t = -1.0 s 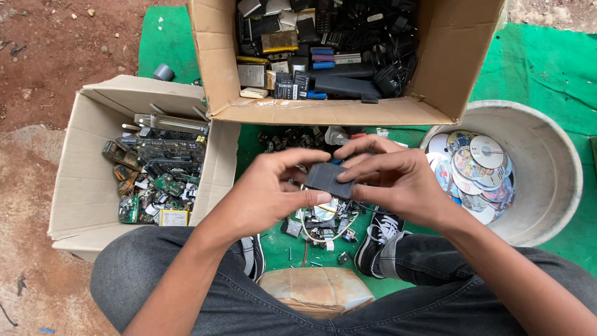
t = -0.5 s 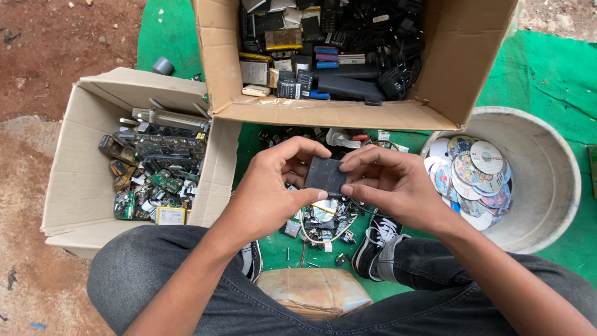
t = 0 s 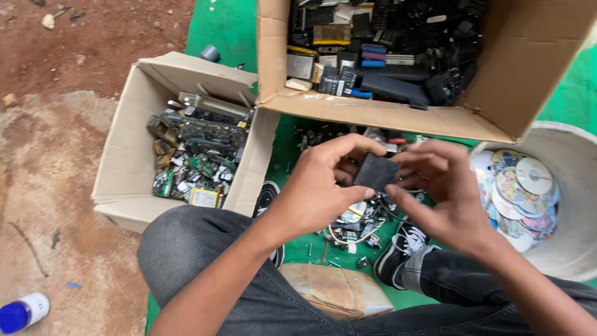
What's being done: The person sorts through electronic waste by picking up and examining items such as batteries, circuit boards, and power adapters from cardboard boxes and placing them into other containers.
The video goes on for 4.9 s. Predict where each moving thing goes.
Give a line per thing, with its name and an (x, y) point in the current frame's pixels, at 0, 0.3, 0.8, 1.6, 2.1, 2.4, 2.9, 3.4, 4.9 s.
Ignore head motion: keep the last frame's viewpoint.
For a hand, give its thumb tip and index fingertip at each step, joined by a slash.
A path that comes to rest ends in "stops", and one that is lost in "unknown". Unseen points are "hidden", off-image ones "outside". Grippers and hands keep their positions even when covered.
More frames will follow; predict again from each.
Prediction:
flat black rectangular battery: (376, 173) (377, 172) (397, 31) outside hidden hidden hidden hidden hidden
silver-white pouch battery with yellow edge: (355, 210) (355, 210) (355, 210) (355, 210) (355, 210) (355, 210) hidden hidden (354, 45)
left hand: (372, 195)/(385, 157) (376, 192)/(383, 147) (393, 170)/(385, 128) (371, 161)/(363, 147) (391, 170)/(382, 153) (375, 175)/(367, 164) (363, 184)/(355, 174) (367, 181)/(366, 163) (390, 137)/(383, 119)
right hand: (390, 192)/(406, 154) (378, 199)/(385, 167) (398, 46)/(409, 17) outside/(340, 2) (388, 143)/(383, 142) (382, 186)/(377, 185) (344, 203)/(348, 197) (356, 188)/(361, 188) (361, 69)/(372, 45)

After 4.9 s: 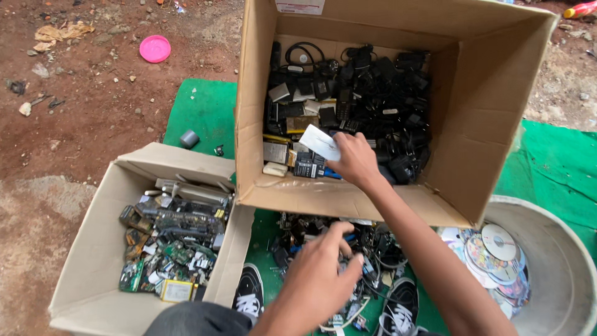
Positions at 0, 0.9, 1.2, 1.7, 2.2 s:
silver-white pouch battery with yellow edge: (321, 143) (300, 111) (306, 119) (306, 119) hidden
left hand: (359, 254)/(352, 230) (339, 228)/(332, 217) (345, 241)/(334, 239) (335, 267)/(332, 265) (336, 272)/(342, 261)
right hand: (329, 163)/(337, 143) (307, 125)/(308, 123) (334, 193)/(340, 194) (401, 281)/(406, 283) (418, 284)/(421, 288)

